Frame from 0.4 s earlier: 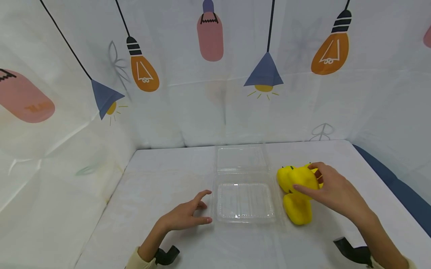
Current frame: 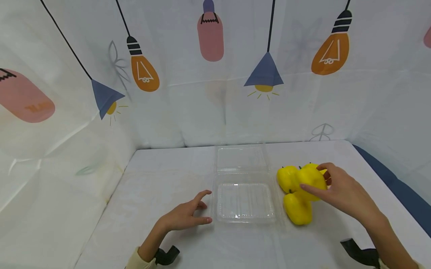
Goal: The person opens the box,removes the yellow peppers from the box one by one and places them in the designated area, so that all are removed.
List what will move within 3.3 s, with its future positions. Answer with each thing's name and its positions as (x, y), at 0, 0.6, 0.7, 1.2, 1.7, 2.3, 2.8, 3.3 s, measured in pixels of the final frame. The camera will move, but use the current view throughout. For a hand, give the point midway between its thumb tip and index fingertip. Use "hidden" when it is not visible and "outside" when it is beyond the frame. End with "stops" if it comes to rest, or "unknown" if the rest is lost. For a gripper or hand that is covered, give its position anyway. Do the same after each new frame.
yellow bell pepper: (311, 182) (319, 186) (319, 187) (324, 193) (327, 199) (325, 204) stops
right hand: (314, 180) (325, 184) (326, 185) (331, 190) (334, 196) (331, 200) (327, 203) (327, 203)

